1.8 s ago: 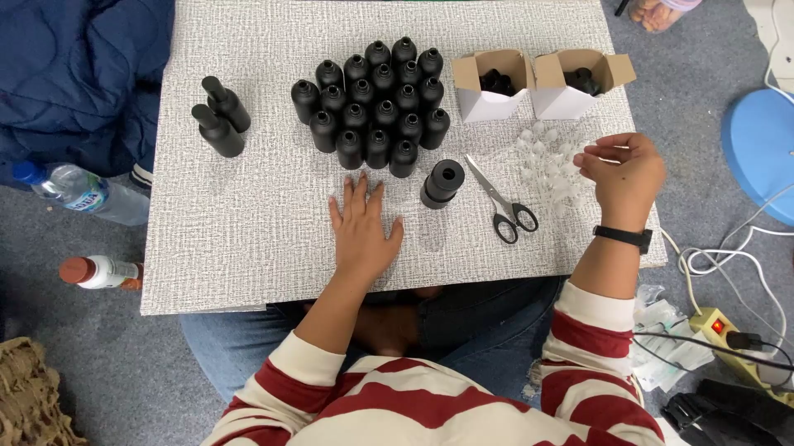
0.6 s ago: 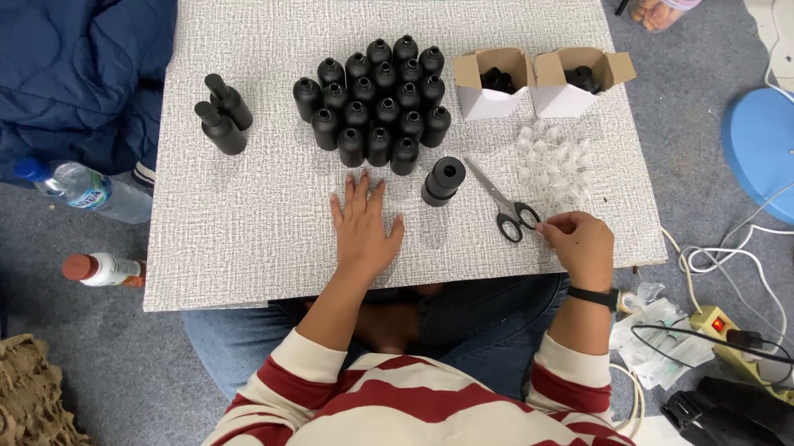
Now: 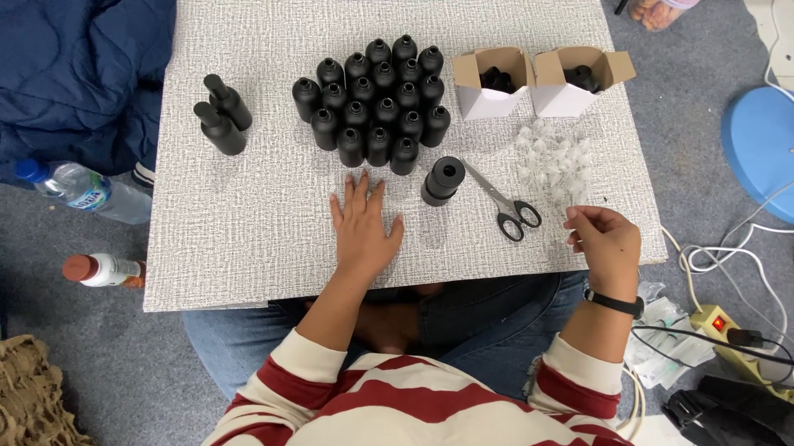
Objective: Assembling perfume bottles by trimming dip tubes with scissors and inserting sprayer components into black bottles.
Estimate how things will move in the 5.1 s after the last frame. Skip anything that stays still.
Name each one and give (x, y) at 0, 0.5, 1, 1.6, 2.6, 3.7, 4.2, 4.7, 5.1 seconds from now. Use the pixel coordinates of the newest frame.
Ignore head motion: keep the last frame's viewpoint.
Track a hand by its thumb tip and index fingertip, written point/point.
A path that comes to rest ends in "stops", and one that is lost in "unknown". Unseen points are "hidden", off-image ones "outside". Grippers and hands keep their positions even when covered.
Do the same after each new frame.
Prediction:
black-handled scissors: (507, 204) (507, 204) (507, 204) (507, 204) (507, 204) (509, 206) (542, 188) (591, 158) (548, 167)
clear sprayer pump with dip tube: (567, 233) (587, 224) (553, 213) (423, 258) (458, 216) (419, 194) (407, 181) (436, 188) (441, 188)
left hand: (399, 217)/(380, 185) (397, 219)/(378, 184) (389, 210)/(386, 186) (422, 246)/(434, 250) (448, 229)/(452, 227) (416, 204)/(423, 190) (399, 188)/(412, 189) (426, 194)/(432, 183) (431, 192)/(443, 180)
right hand: (573, 215)/(574, 213) (602, 208)/(593, 204) (574, 198)/(569, 194) (502, 193)/(489, 201) (510, 179)/(507, 182) (517, 229)/(526, 219) (555, 206)/(549, 198) (557, 191)/(535, 170) (495, 204)/(494, 188)

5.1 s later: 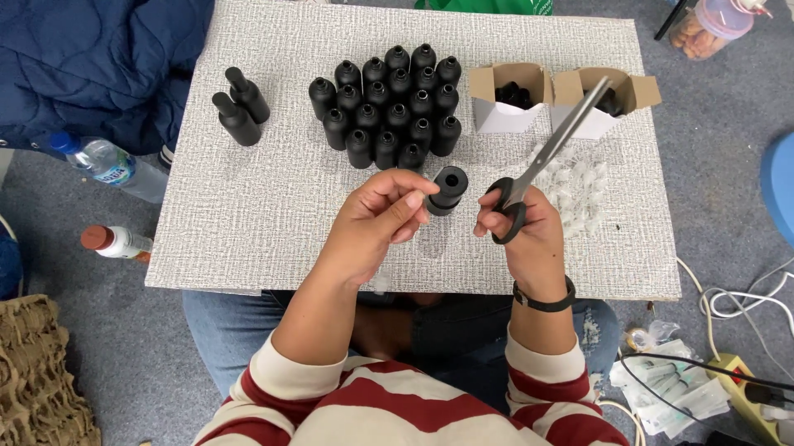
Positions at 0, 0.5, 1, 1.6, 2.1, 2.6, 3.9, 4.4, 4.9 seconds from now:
black-handled scissors: (527, 181) (552, 182) (519, 186) (528, 197) (520, 201) (515, 200) (549, 199) (545, 198) (539, 197)
clear sprayer pump with dip tube: (428, 193) (457, 181) (499, 177) (507, 178) (503, 181) (498, 183) (528, 180) (523, 184) (518, 185)
left hand: (417, 196)/(430, 186) (458, 178)/(463, 168) (502, 170)/(501, 169) (508, 170)/(508, 163) (507, 176)/(505, 165) (502, 181)/(499, 170) (534, 178)/(535, 168) (531, 182)/(532, 173) (527, 184)/(527, 176)
right hand: (486, 215)/(489, 200) (486, 231)/(498, 175) (475, 225)/(486, 217) (485, 232)/(497, 238) (477, 237)/(492, 241) (478, 230)/(491, 244) (532, 211)/(528, 245) (525, 208)/(527, 243) (523, 212)/(525, 245)

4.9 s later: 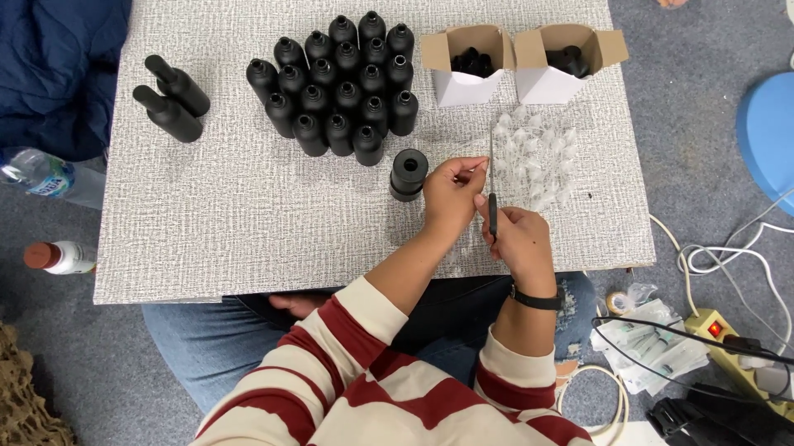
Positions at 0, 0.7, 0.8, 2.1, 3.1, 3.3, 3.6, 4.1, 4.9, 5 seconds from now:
black-handled scissors: (491, 187) (511, 187) (496, 191) (443, 177) stops
clear sprayer pump with dip tube: (478, 171) (439, 265) (408, 272) (346, 275) (319, 280) (317, 279) (346, 260) (333, 222) (385, 198) (384, 199)
left hand: (487, 169)/(486, 160) (477, 181)/(479, 170) (444, 178)/(451, 166) (368, 186)/(377, 177) (333, 190)/(347, 182) (333, 191)/(344, 183) (340, 202)/(347, 190) (316, 185)/(318, 175) (317, 169)/(316, 158) (315, 166)/(314, 157)
right hand: (481, 201)/(486, 235) (494, 200)/(497, 226) (483, 208)/(484, 227) (465, 199)/(468, 201) (510, 120)/(503, 121) (499, 149)/(489, 150) (461, 162)/(449, 155) (351, 244)/(334, 234) (396, 211)/(386, 205) (396, 211)/(385, 206)

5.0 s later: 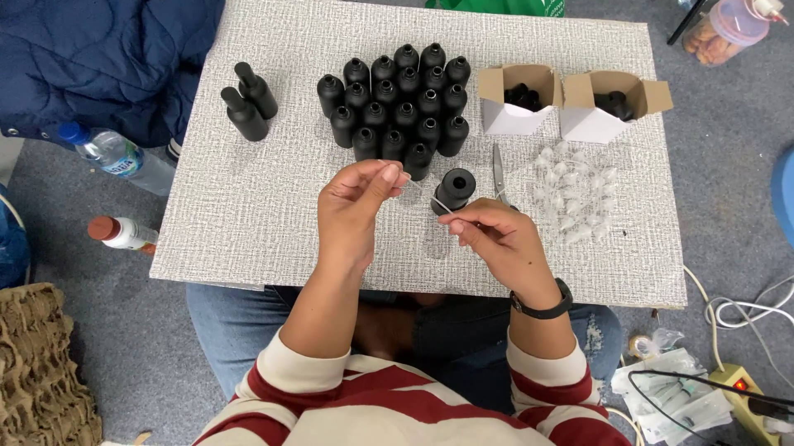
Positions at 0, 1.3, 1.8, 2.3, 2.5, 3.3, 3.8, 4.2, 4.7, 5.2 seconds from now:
clear sprayer pump with dip tube: (449, 211) (555, 171) (551, 171) (554, 188) (550, 190) (541, 194) (510, 210) (503, 212) (506, 221) (501, 224)
black perfume bottle: (417, 159) (427, 174) (405, 194) (395, 204) (389, 207) (392, 215) (400, 223) (400, 224) (396, 222) (399, 232)
left hand: (391, 173)/(390, 166) (432, 185)/(422, 162) (414, 202)/(395, 168) (403, 220)/(402, 179) (401, 220)/(401, 189) (402, 232)/(403, 199) (416, 240)/(417, 205) (419, 251)/(417, 206) (417, 245)/(411, 206) (420, 255)/(418, 216)
right hand: (458, 223)/(447, 217) (573, 185)/(583, 172) (582, 192)/(601, 176) (585, 204)/(608, 186) (579, 206)/(603, 185) (566, 205)/(588, 189) (533, 213)/(541, 202) (521, 215)/(530, 204) (519, 225)/(523, 216) (515, 227)/(516, 219)

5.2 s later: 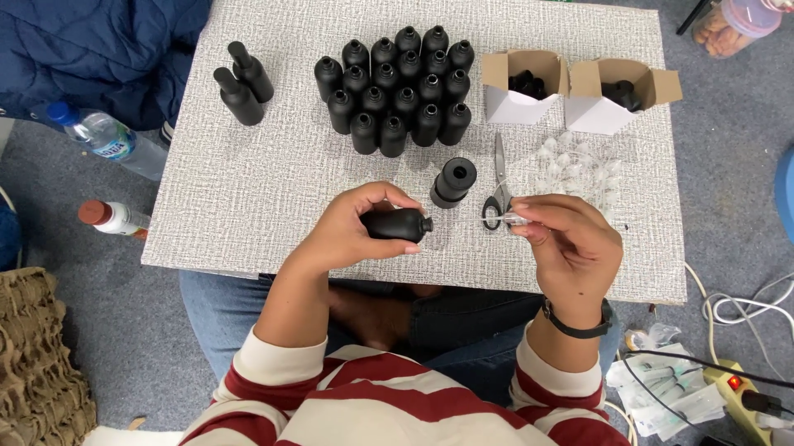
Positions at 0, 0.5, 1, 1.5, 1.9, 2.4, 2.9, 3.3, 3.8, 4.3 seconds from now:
clear sprayer pump with dip tube: (502, 219) (496, 225) (492, 229) (489, 233) (482, 232) (483, 223) (458, 230) (453, 231) stops
black perfume bottle: (396, 225) (397, 230) (398, 233) (398, 233) (399, 231) (399, 231) (404, 232) (407, 232) (406, 234) (407, 241)
left hand: (418, 250)/(416, 209) (418, 256)/(417, 216) (420, 259)/(419, 218) (421, 258)/(420, 219) (422, 255)/(421, 216) (421, 253)/(420, 216) (428, 255)/(426, 218) (425, 248)/(426, 218) (423, 236)/(427, 217) (421, 229)/(426, 228)
right hand: (517, 222)/(518, 214) (507, 225)/(506, 218) (500, 230)/(498, 224) (494, 232)/(490, 228) (488, 232)/(484, 228) (490, 222)/(488, 214) (464, 229)/(457, 225) (458, 230)/(456, 223) (450, 231)/(450, 222) (447, 231)/(448, 221)

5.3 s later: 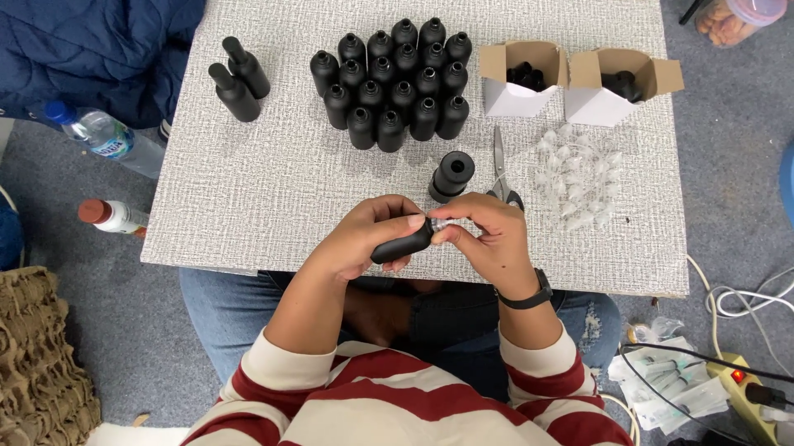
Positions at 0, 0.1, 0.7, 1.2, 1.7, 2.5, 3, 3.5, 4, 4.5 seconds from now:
clear sprayer pump with dip tube: (439, 224) (439, 224) (438, 216) (396, 206) (386, 201) (384, 204) (385, 202) (389, 205) (377, 185) (411, 204)
black perfume bottle: (402, 242) (402, 242) (405, 238) (391, 214) (380, 207) (376, 209) (377, 209) (381, 212) (378, 207) (375, 226)
small black sprayer collar: hidden hidden hidden hidden hidden hidden (518, 54) (501, 88) (484, 165) (446, 183)
left hand: (416, 219)/(420, 227) (417, 219)/(421, 225) (420, 235)/(429, 225) (402, 236)/(403, 194) (393, 223)/(389, 190) (390, 224)/(385, 192) (391, 224)/(385, 192) (395, 227)/(389, 195) (390, 215)/(382, 183) (382, 231)/(389, 198)
right hand: (433, 230)/(435, 214) (433, 229)/(434, 213) (430, 223)/(429, 206) (455, 208)/(454, 177) (521, 67)/(523, 59) (513, 60)/(514, 59) (520, 47)/(528, 42) (520, 90)/(512, 65) (499, 171)/(496, 149) (446, 199)/(452, 174)

